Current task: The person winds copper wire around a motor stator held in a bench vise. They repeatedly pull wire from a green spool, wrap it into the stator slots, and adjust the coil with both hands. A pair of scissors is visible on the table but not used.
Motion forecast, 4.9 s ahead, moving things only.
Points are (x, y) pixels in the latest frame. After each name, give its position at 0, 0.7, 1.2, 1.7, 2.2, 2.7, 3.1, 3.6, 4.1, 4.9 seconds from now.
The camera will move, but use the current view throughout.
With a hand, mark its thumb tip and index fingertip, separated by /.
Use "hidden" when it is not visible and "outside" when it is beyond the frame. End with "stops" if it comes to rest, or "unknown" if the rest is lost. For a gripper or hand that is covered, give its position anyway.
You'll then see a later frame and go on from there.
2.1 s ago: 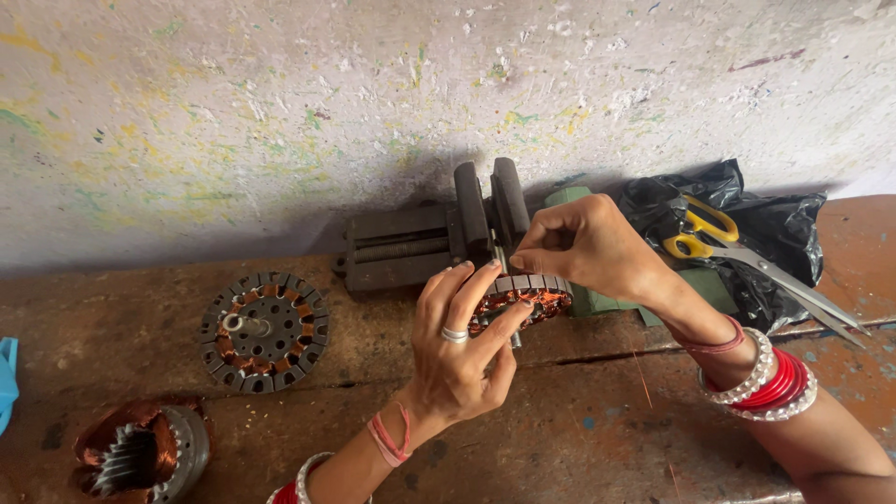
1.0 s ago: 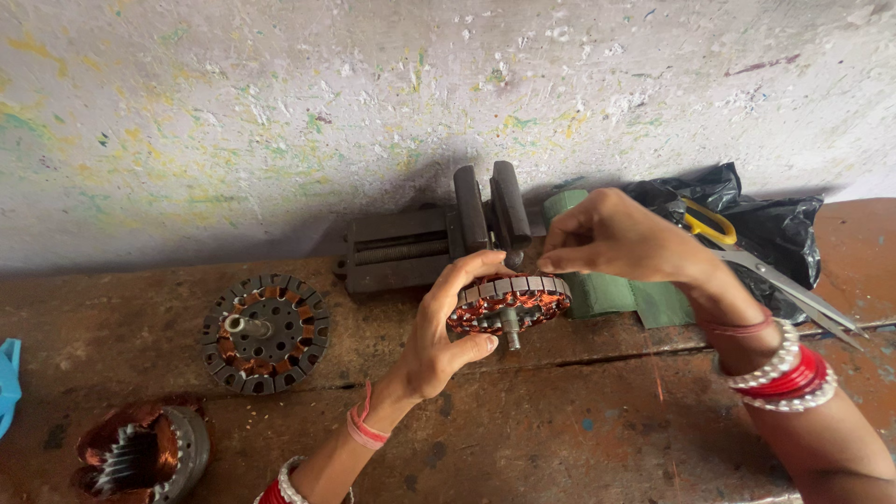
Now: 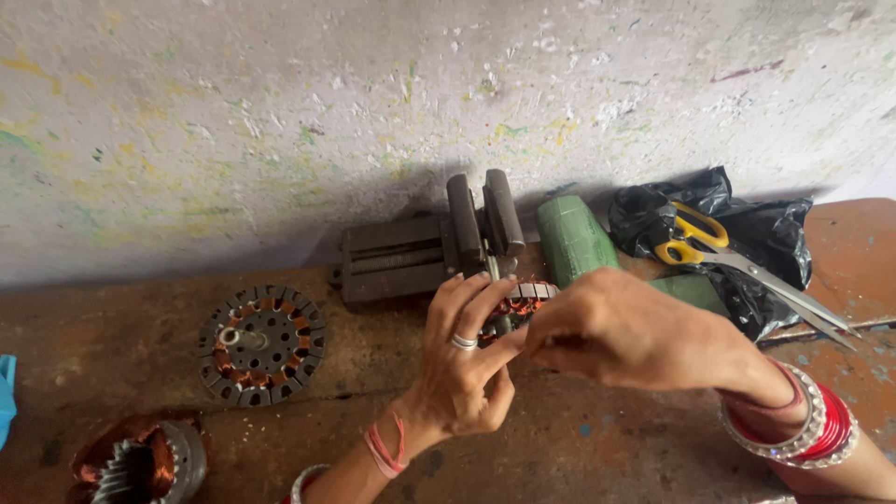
thin copper wire: (526, 350) (509, 288) (511, 275) (515, 274) (549, 291) (524, 338) (518, 357) (596, 364) (506, 277) (507, 275)
left hand: (499, 365)/(531, 329) (497, 363)/(505, 337) (492, 341)/(522, 316) (490, 354)/(494, 268) (492, 353)/(505, 283) (488, 353)/(507, 291) (511, 359)/(528, 329) (530, 355)/(525, 346) (521, 338)/(519, 331) (512, 335)/(515, 318)
right hand: (544, 358)/(536, 353) (517, 291)/(513, 286) (519, 271)/(514, 268) (514, 278)/(524, 283) (555, 299)/(548, 288) (559, 346)/(557, 349) (583, 389)/(557, 376) (605, 367)/(589, 356) (507, 275)/(507, 267) (512, 272)/(519, 269)

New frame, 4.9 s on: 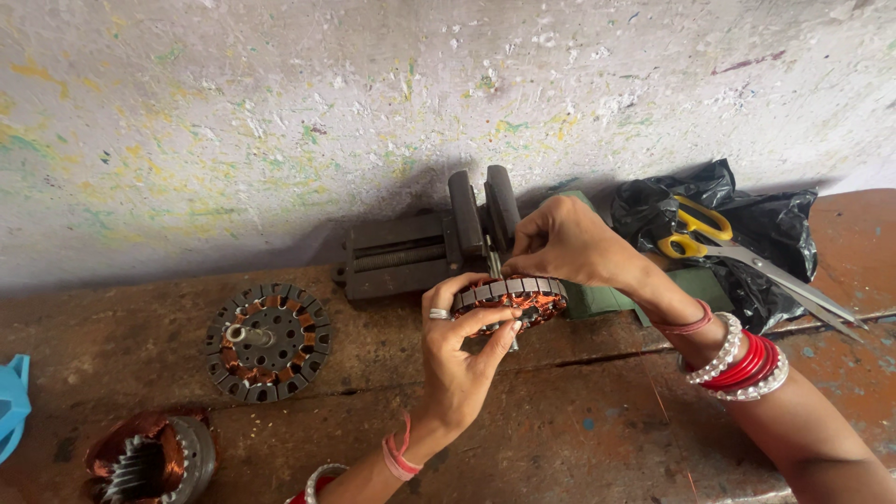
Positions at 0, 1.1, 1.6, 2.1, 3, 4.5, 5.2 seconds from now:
thin copper wire: (505, 272) (533, 249) (530, 394) (510, 436) (508, 255) (516, 262) (529, 250)
left hand: (512, 331)/(514, 314) (500, 341)/(501, 256) (494, 342)/(503, 279) (498, 337)/(504, 271) (507, 343)/(508, 323) (486, 351)/(468, 253) (480, 347)/(492, 261)
right hand: (510, 268)/(518, 265) (547, 246)/(554, 248) (546, 406)/(568, 395) (530, 452)/(537, 445) (516, 244)/(520, 239) (519, 258)/(528, 250) (536, 245)/(534, 241)

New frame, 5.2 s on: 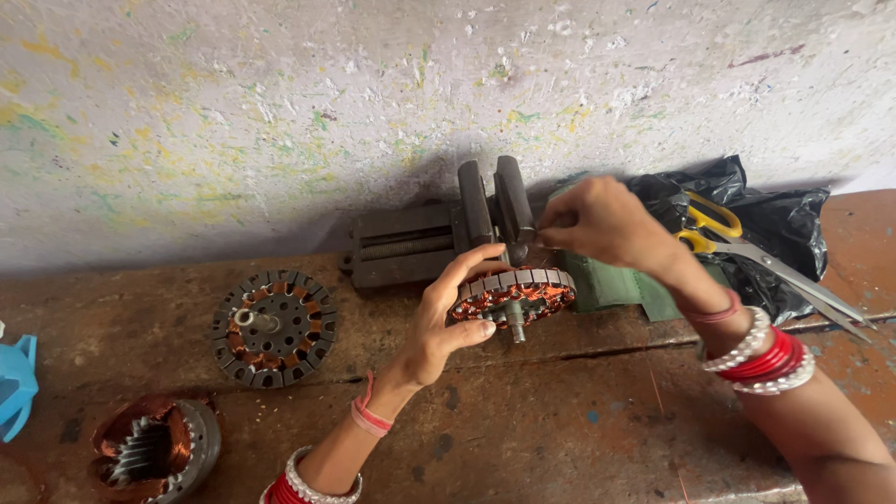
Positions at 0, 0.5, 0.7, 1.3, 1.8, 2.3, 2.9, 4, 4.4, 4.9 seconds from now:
thin copper wire: (536, 241) (554, 273) (556, 295) (523, 356) (534, 380) (510, 256) (518, 262) (553, 261) (546, 338) (572, 278)
left hand: (487, 336)/(500, 250) (497, 333)/(507, 268) (497, 334)/(506, 272) (488, 337)/(504, 269) (518, 358)/(526, 327) (509, 356)/(526, 313) (495, 334)/(510, 322) (488, 334)/(505, 266) (487, 331)/(503, 273) (512, 341)/(514, 271)
right hand: (544, 236)/(542, 232) (584, 280)/(554, 271) (581, 304)/(552, 299) (563, 366)/(547, 362) (551, 384)/(542, 378) (518, 250)/(517, 247) (524, 265)/(552, 262) (562, 264)/(561, 263) (561, 348)/(541, 343) (571, 279)/(570, 258)

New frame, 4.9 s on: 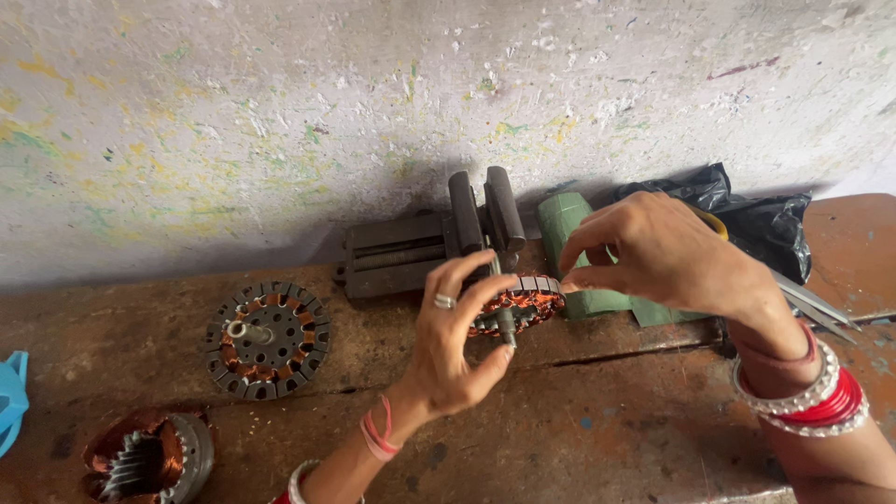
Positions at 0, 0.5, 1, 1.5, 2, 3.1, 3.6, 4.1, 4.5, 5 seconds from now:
thin copper wire: (563, 287) (552, 328) (506, 418) (544, 250) (501, 263) (526, 255) (554, 299) (514, 360) (539, 369) (501, 255)
left hand: (506, 349)/(506, 281) (488, 319)/(502, 283) (504, 341)/(520, 303) (510, 333)/(515, 315) (512, 327)/(514, 315) (494, 340)/(491, 254) (491, 342)/(501, 280) (488, 352)/(503, 279) (494, 343)/(511, 330) (495, 347)/(509, 326)
right hand: (562, 287)/(561, 267) (566, 333)/(561, 327) (548, 427)/(560, 426) (553, 250)/(551, 244) (510, 254)/(516, 247) (527, 253)/(535, 241) (570, 307)/(548, 297) (555, 375)/(535, 373) (557, 364)/(539, 367) (509, 246)/(517, 242)

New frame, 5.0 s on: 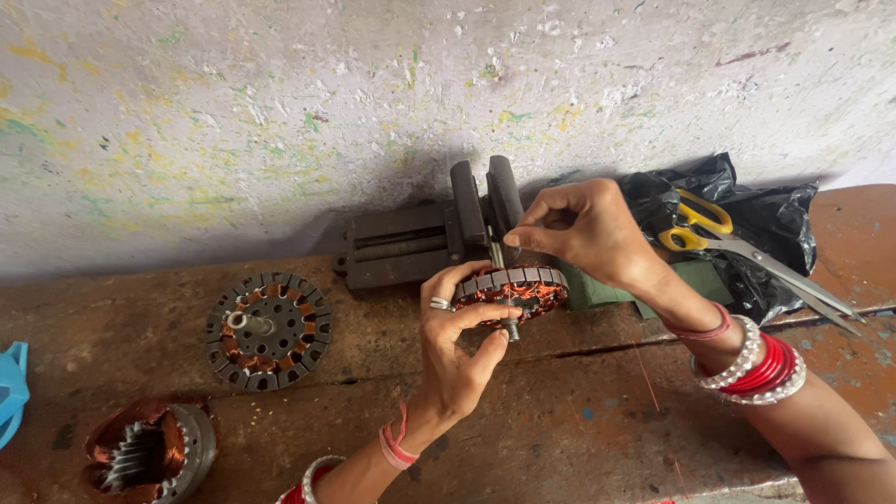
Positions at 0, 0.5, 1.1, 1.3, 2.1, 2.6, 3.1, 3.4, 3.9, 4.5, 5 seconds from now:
thin copper wire: (507, 246) (513, 257) (518, 257) (520, 249) (540, 323) (515, 360) (503, 263) (506, 265) (509, 261) stops
left hand: (500, 340)/(514, 319) (497, 339)/(515, 305) (464, 338)/(462, 276) (475, 330)/(477, 243) (492, 338)/(504, 272) (510, 347)/(528, 323) (498, 351)/(523, 303) (503, 355)/(527, 302) (491, 333)/(506, 317) (496, 340)/(482, 260) (492, 338)/(500, 251)
right hand: (515, 237)/(523, 234) (521, 256)/(536, 257) (520, 261)/(523, 257) (525, 248)/(527, 241) (560, 313)/(546, 321) (555, 381)/(534, 378) (512, 258)/(511, 247) (514, 260)/(510, 254) (514, 256)/(516, 255) (517, 259)/(530, 263) (518, 260)/(529, 261)

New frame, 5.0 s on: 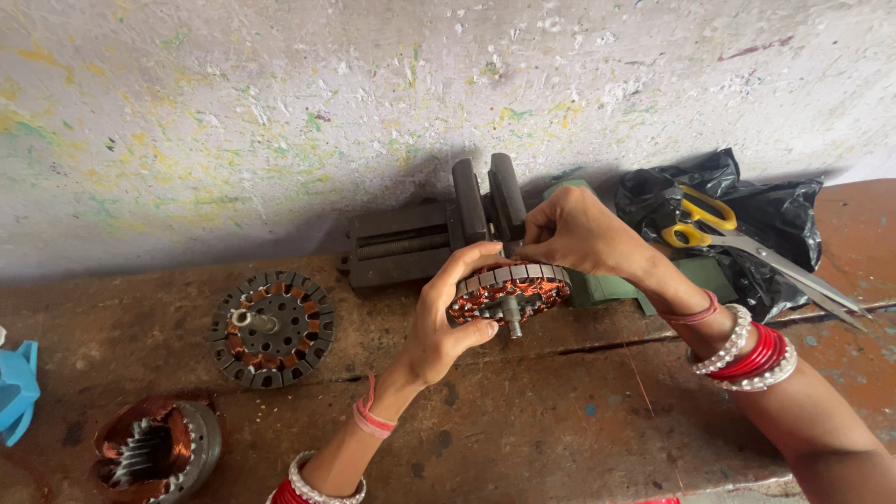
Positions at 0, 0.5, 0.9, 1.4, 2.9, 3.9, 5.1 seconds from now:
thin copper wire: (514, 256) (551, 266) (534, 299) (524, 349) (515, 233) (543, 247) (516, 344)
left hand: (492, 332)/(500, 246) (491, 325)/(505, 264) (485, 330)/(504, 265) (488, 321)/(498, 254) (523, 321)/(511, 314) (523, 290)/(526, 261) (515, 295)/(503, 266)
right hand: (519, 255)/(529, 256) (557, 268)/(551, 258) (558, 311)/(567, 317) (545, 381)/(532, 354) (522, 225)/(532, 228) (550, 245)/(556, 250) (515, 343)/(526, 342)

